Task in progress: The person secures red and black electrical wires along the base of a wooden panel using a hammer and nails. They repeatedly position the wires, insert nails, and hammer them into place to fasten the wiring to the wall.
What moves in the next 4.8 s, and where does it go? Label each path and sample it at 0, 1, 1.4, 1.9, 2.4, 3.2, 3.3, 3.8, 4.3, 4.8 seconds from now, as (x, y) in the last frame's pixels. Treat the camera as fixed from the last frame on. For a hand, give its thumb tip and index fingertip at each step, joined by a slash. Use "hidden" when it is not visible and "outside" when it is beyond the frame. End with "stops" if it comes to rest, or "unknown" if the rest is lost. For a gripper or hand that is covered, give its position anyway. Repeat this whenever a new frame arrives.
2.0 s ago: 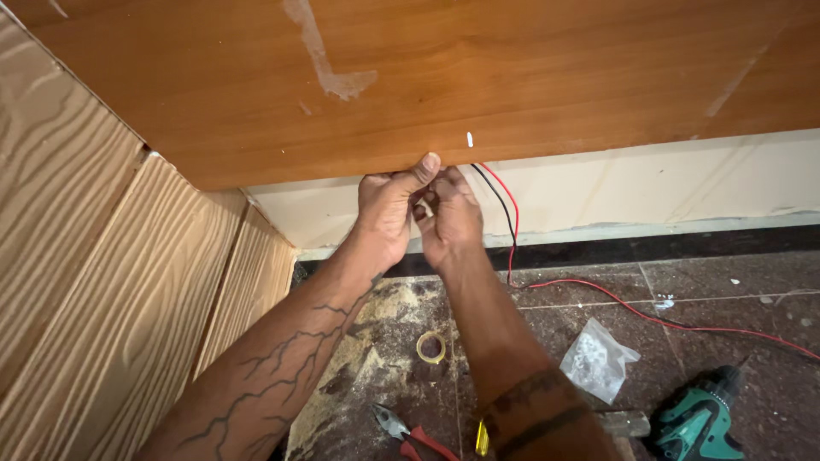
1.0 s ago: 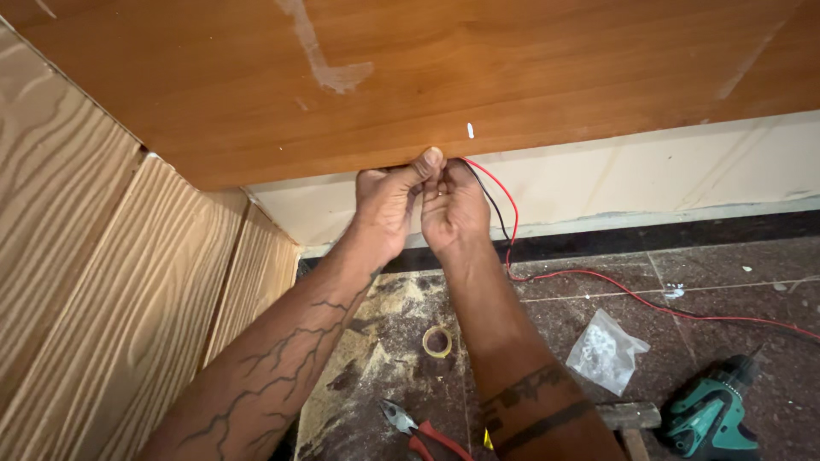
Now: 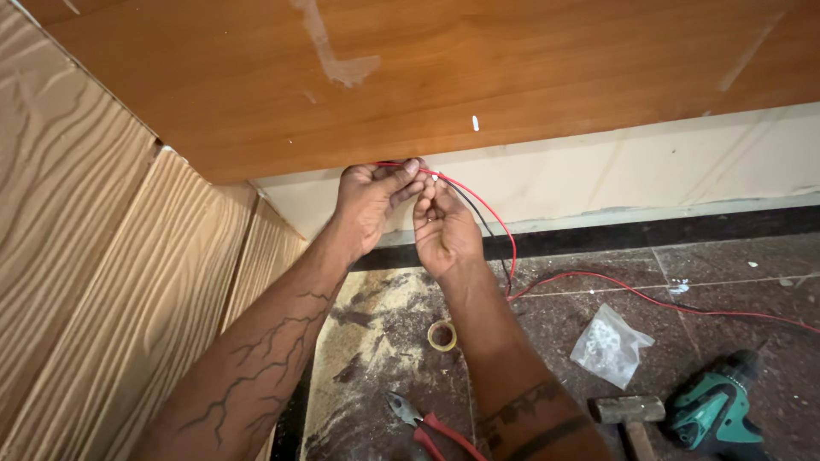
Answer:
red and black wires: (511, 246) (514, 231) (519, 228) (518, 225) (520, 228) (517, 227) (518, 228) (517, 228) (517, 229) (514, 233)
left hand: (409, 164)/(412, 161) (365, 166)/(364, 153) (379, 166)/(377, 149) (346, 160)/(342, 150) (402, 131)/(419, 132) (401, 139)/(411, 141) (402, 138)/(411, 140) (403, 135)/(409, 141) (403, 132)/(403, 141) (404, 134)/(402, 138)
right hand: (438, 184)/(437, 178) (431, 159)/(432, 142) (427, 157)/(428, 139) (423, 157)/(426, 140) (431, 158)/(436, 133) (439, 158)/(447, 140) (441, 156)/(450, 139) (444, 151)/(448, 138) (459, 167)/(454, 160) (540, 388)/(569, 392)

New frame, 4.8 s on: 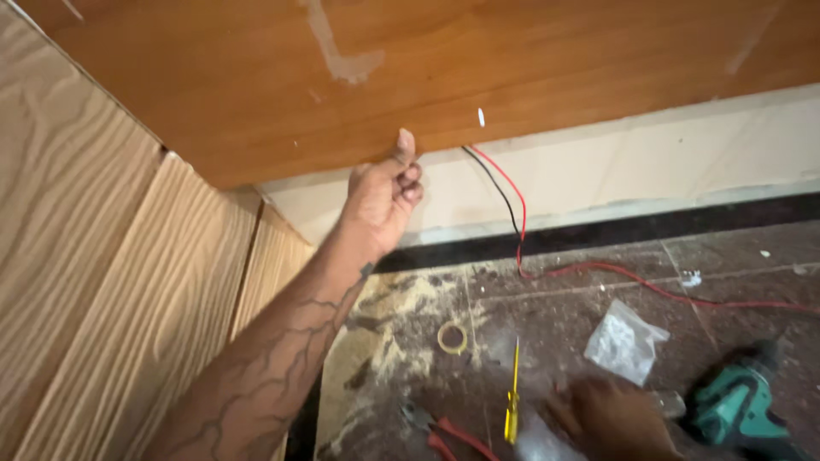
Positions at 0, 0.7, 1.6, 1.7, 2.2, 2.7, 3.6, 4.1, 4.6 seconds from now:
wooden-handled hammer: (660, 407) (537, 360) (460, 270) (455, 271) (445, 274) (437, 275) (462, 278) (449, 285) (463, 334)
left hand: (407, 135)/(405, 140) (412, 132)/(403, 143) (408, 134)/(409, 148) (409, 136)/(410, 151) (411, 137)/(414, 151) (416, 136)/(416, 149) (414, 139)/(427, 137) (417, 142)/(426, 140) (427, 160)/(423, 148)
right hand: (553, 389)/(584, 392) (574, 397)/(561, 384) (451, 245)/(450, 246) (449, 249)/(450, 254) (442, 255)/(441, 249) (443, 256)/(442, 246) (465, 255)/(461, 263) (446, 270)/(447, 261) (445, 329)/(455, 310)

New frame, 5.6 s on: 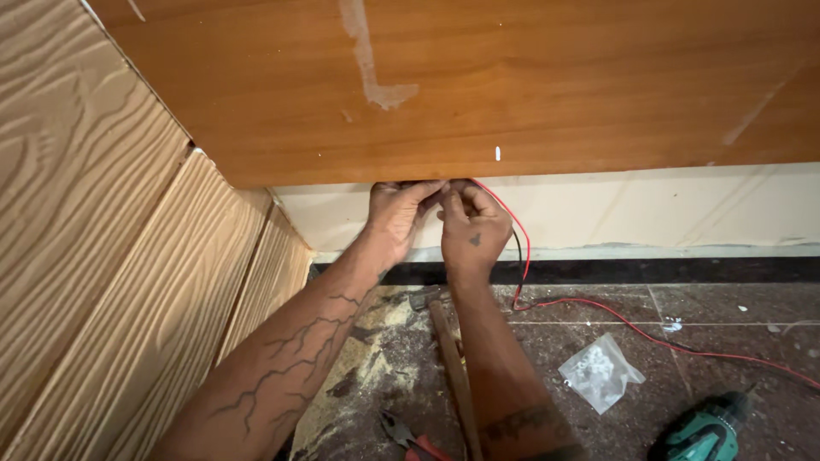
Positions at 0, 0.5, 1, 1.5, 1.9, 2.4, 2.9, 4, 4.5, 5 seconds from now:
red and black wires: (527, 259) (541, 254) (542, 261) (536, 262) (534, 263) (530, 266) (548, 269) (498, 282) (497, 280) (505, 280)
left hand: (438, 179)/(433, 171) (437, 177)/(436, 172) (439, 177)/(442, 176) (438, 181)/(441, 180) (436, 187)/(436, 177) (418, 182)/(420, 186) (396, 173)/(397, 170) (401, 167)/(400, 167) stops
right hand: (448, 188)/(446, 191) (449, 183)/(445, 173) (455, 180)/(446, 189) (451, 185)/(442, 191) (445, 182)/(444, 186) (464, 187)/(451, 181) (548, 240)/(535, 237) (557, 342)/(545, 344) (534, 339)/(527, 345) (534, 345)/(520, 344)

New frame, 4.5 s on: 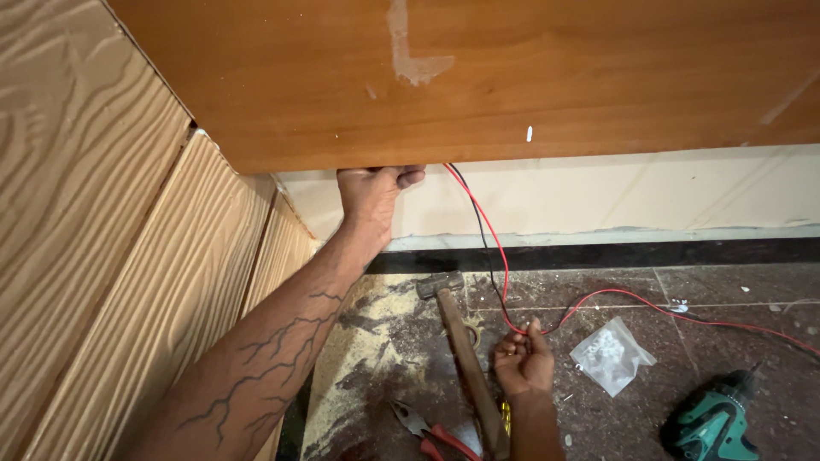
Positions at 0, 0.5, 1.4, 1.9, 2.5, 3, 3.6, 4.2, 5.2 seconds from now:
red and black wires: (504, 266) (511, 266) (527, 261) (526, 259) (515, 262) (516, 263) (499, 271) (509, 269) (512, 268)
small white nail clip: hidden hidden hidden hidden (440, 246) (438, 165) (427, 168) (435, 169) (436, 164)
left hand: (408, 150)/(408, 146) (406, 151)/(406, 147) (408, 150)/(405, 144) (409, 150)/(407, 145) (404, 149)/(408, 149) (408, 158)/(411, 156) (407, 160)/(411, 165) (415, 162)/(409, 163) (420, 157)/(413, 154)
right hand: (537, 323)/(530, 329) (535, 329)/(522, 329) (541, 340)/(519, 339) (535, 329)/(519, 329) (455, 249)/(443, 248) (443, 173)/(434, 171) (435, 178)/(426, 175) stops

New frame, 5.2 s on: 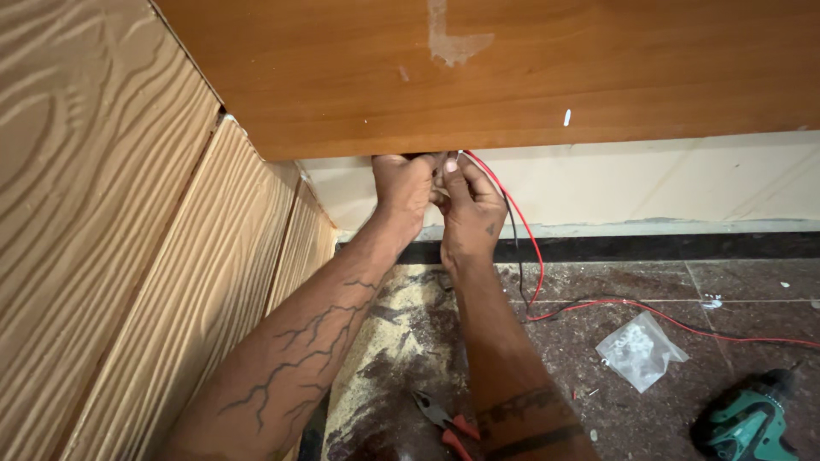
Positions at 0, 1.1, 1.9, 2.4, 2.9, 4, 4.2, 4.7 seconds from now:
wooden-handled hammer: (448, 281) (448, 281) (448, 281) (448, 281) (480, 322) (477, 286) (473, 289) (465, 290)
red and black wires: (537, 260) (553, 252) (537, 256) (535, 255) (539, 252) stops
red-handled pliers: (448, 424) (448, 424) (448, 424) (438, 375) stops
left hand: (443, 145)/(437, 143) (451, 151)/(459, 149) (451, 150)/(452, 143) (450, 149)/(447, 137) stops
right hand: (453, 165)/(448, 159) (463, 151)/(465, 153) (454, 424)/(463, 413) (433, 386)/(448, 380) (477, 340)/(498, 318) (470, 266)/(462, 254) (470, 274)/(460, 267) (460, 262)/(454, 262)

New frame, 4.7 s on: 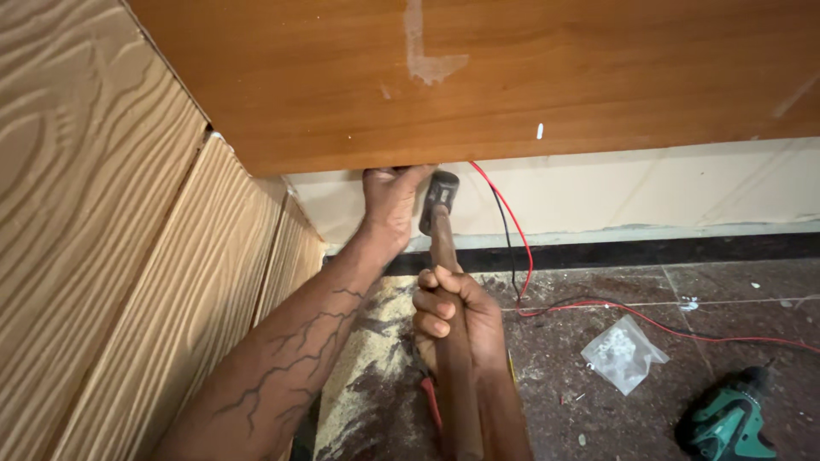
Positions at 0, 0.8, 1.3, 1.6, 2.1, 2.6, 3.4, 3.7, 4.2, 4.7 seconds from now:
wooden-handled hammer: (450, 297) (429, 302) (434, 280) (431, 300) (436, 273) (425, 278) (446, 275) (445, 294) (436, 277) (441, 276)
left hand: (433, 160)/(426, 148) (411, 161)/(399, 144) (408, 161)/(406, 144) (408, 157)/(401, 142) (405, 165)/(403, 147) (411, 161)/(405, 144) (417, 158)/(414, 140) (410, 154)/(416, 146) (392, 166)/(401, 157) (385, 159)/(395, 152)
right hand: (446, 271)/(440, 271) (427, 270)/(419, 273) (435, 270)/(430, 263) (427, 268)/(422, 274) (429, 275)/(435, 221) (421, 275)/(426, 219) (438, 267)/(433, 228) (434, 264)/(433, 255) (426, 269)/(417, 229) (425, 276)/(436, 221)

